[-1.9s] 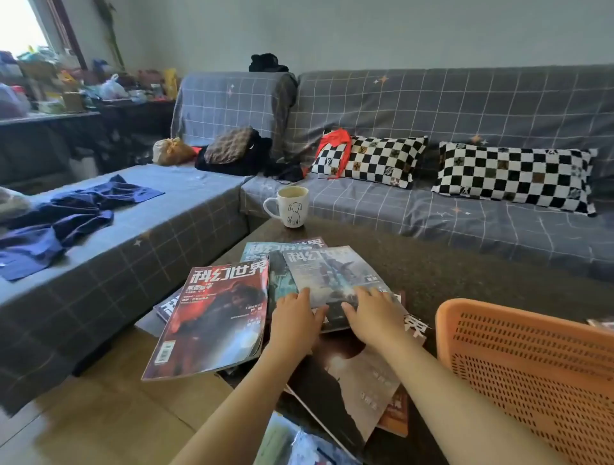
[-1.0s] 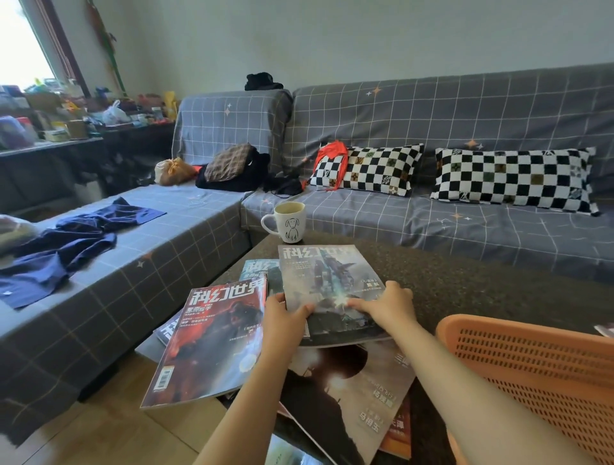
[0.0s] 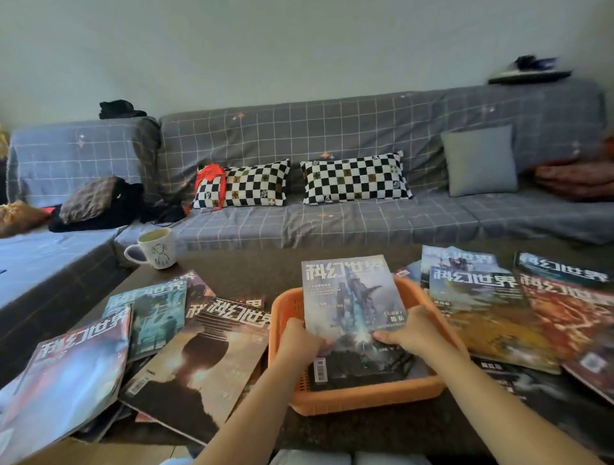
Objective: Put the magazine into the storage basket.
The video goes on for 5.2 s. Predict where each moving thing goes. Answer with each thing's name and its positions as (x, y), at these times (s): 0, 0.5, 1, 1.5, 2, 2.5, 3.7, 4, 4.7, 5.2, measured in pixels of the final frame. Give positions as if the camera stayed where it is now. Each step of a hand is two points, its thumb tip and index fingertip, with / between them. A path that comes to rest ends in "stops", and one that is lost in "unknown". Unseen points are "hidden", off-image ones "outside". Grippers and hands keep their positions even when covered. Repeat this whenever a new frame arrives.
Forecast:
gray-blue spaceship cover magazine: (355, 318) (353, 315) (349, 311) (347, 311) (342, 310) (342, 310) (342, 310) hidden hidden hidden
brown sunset silhouette cover magazine: (203, 364) (203, 364) (203, 364) (203, 364) (203, 364) (210, 364) (291, 288) (347, 291) (351, 312) (350, 316)
left hand: (328, 339)/(312, 330) (319, 330)/(310, 329) (320, 327)/(309, 340) (311, 314)/(293, 305) (205, 335)/(209, 331) (176, 358)/(167, 347) (242, 296)/(237, 297) (308, 291)/(305, 287) (307, 313)/(297, 309) (303, 318)/(298, 321)
right hand: (371, 335)/(401, 317) (368, 335)/(398, 319) (369, 329)/(392, 308) (366, 313)/(385, 296) (211, 343)/(217, 320) (205, 384)/(228, 359) (316, 299)/(338, 264) (371, 297)/(382, 271) (376, 314)/(388, 311) (380, 321)/(389, 323)

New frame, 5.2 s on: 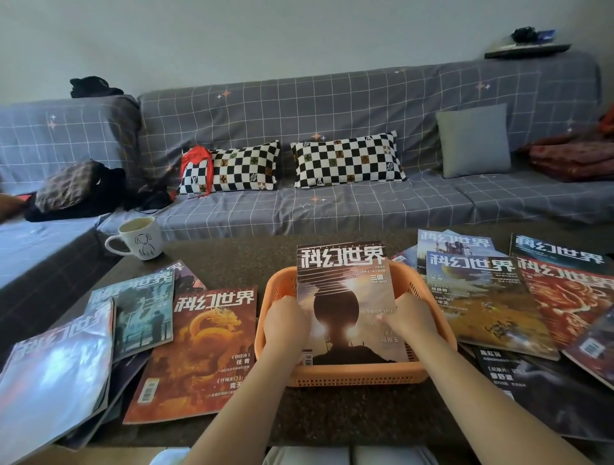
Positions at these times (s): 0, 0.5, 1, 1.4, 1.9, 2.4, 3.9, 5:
brown sunset silhouette cover magazine: (346, 304) (347, 303) (357, 297) (357, 297) (357, 297) (357, 297) hidden hidden
red and black cover magazine: (55, 379) (55, 379) (55, 379) (57, 380) (66, 382) (118, 317) (347, 299) (348, 302)
left hand: (299, 310)/(293, 314) (301, 292)/(289, 286) (135, 329)/(139, 327) (56, 402)/(56, 394) (13, 427)/outside (33, 372)/(34, 373) (309, 313)/(311, 328) (294, 303)/(281, 278)
right hand: (378, 311)/(388, 313) (365, 286)/(376, 270) (168, 333)/(174, 320) (109, 386)/(121, 369) (98, 388)/(110, 376) (167, 333)/(160, 319) (386, 315)/(385, 321) (360, 299)/(375, 279)

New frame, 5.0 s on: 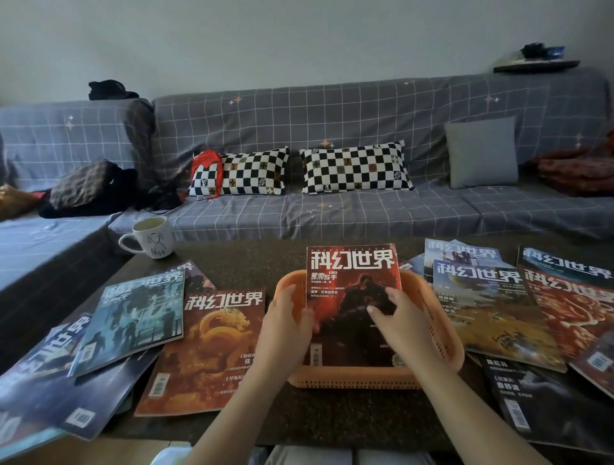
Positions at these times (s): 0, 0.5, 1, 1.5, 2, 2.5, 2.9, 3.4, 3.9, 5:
red and black cover magazine: (355, 307) (371, 300) (371, 300) (371, 300) (371, 300) (371, 300) hidden hidden hidden hidden
teal robot cover magazine: (132, 316) (132, 316) (134, 313) (147, 344) (153, 317) (281, 279) (350, 290) (348, 303) (351, 307) (370, 299)
left hand: (304, 305)/(292, 280) (189, 331)/(187, 318) (113, 346)/(99, 348) (98, 358)/(97, 379) (91, 355)/(88, 350) (231, 312)/(227, 305) (321, 308)/(315, 299) (322, 315)/(306, 305) (315, 312)/(325, 317) (187, 338)/(191, 326)
right hand: (369, 304)/(384, 284) (217, 328)/(222, 305) (170, 335)/(183, 321) (190, 332)/(203, 348) (188, 334)/(196, 316) (316, 304)/(323, 284) (389, 306)/(396, 294) (393, 318)/(406, 329) (394, 313)/(405, 303) (231, 325)/(233, 301)

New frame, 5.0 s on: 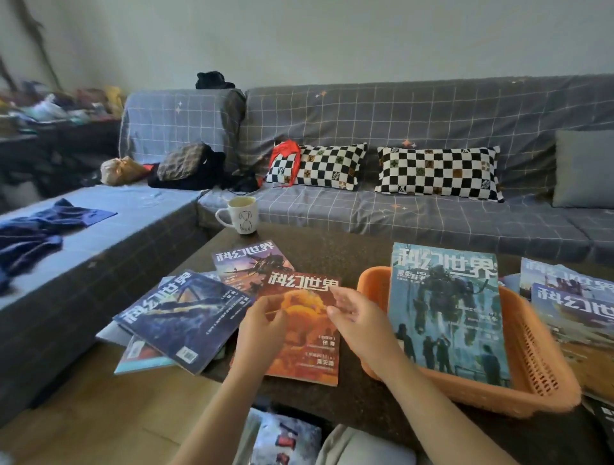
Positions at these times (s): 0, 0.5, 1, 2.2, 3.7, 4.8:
navy blue cover magazine: (185, 317) (195, 315) (190, 320) (310, 260) (445, 314) (445, 310)
left hand: (283, 307)/(287, 297) (195, 335)/(184, 325) (174, 345)/(155, 337) (266, 291)/(263, 281) (404, 313)/(404, 304) (361, 295)/(352, 276)
right hand: (325, 304)/(327, 282) (245, 314)/(247, 300) (231, 304)/(239, 302) (348, 285)/(355, 262) (484, 333)/(492, 333) (431, 309)/(441, 283)

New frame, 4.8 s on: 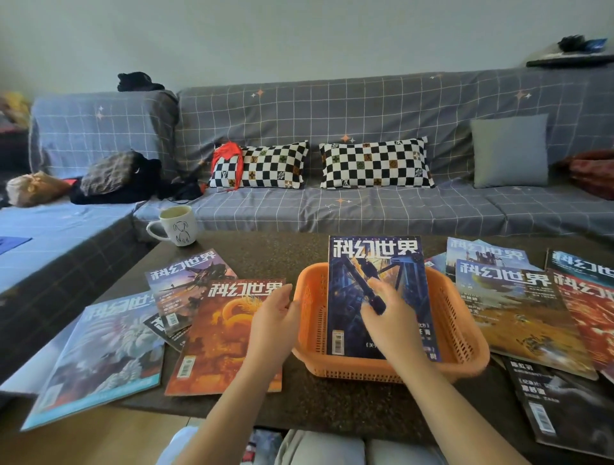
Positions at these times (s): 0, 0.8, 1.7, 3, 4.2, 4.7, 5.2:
orange dragon cover magazine: (228, 336) (233, 333) (203, 312) (387, 297) stops
purple spiked machine cover magazine: (187, 287) (187, 287) (187, 287) (187, 287) (187, 287) (187, 287) (201, 286)
left hand: (296, 296)/(287, 278) (198, 343)/(188, 334) (147, 336)/(144, 333) (338, 299)/(336, 293) (287, 275)/(284, 262) (190, 292)/(198, 292) (175, 298)/(169, 308)
right hand: (362, 300)/(370, 273) (241, 334)/(270, 316) (235, 309)/(261, 293) (415, 303)/(424, 292) (328, 272)/(332, 251) (233, 278)/(239, 269) (235, 294)/(247, 284)

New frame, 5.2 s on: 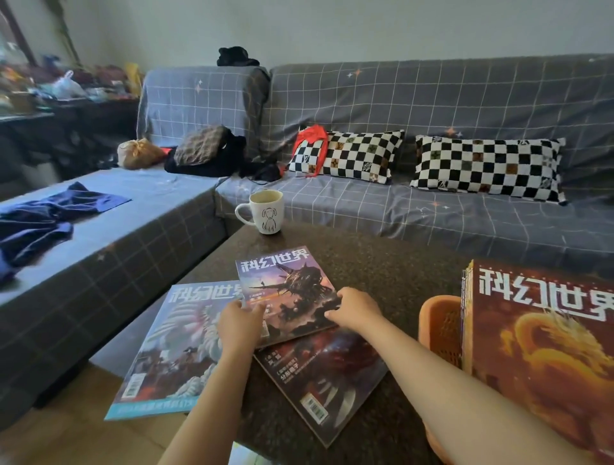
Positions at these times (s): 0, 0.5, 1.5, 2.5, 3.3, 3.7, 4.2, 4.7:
purple spiked machine cover magazine: (290, 292) (298, 331) (440, 314) (566, 373) (555, 374) (555, 365) stops
dark magazine with red vehicle cover: (321, 369) (321, 369) (321, 369) (321, 369) (321, 369) (321, 369) (321, 369) (311, 353)
left hand: (261, 301)/(251, 309) (265, 342)/(255, 355) (371, 348)/(370, 332) (496, 378)/(475, 352) (505, 386)/(500, 384) (458, 348)/(433, 308) (323, 345)/(308, 325) (285, 354)/(269, 339)
right hand: (326, 309)/(339, 297) (336, 354)/(349, 351) (477, 350)/(484, 324) (612, 422)/outside (603, 417)/(606, 398) (564, 363)/(569, 326) (348, 328)/(349, 308) (339, 332)/(357, 314)

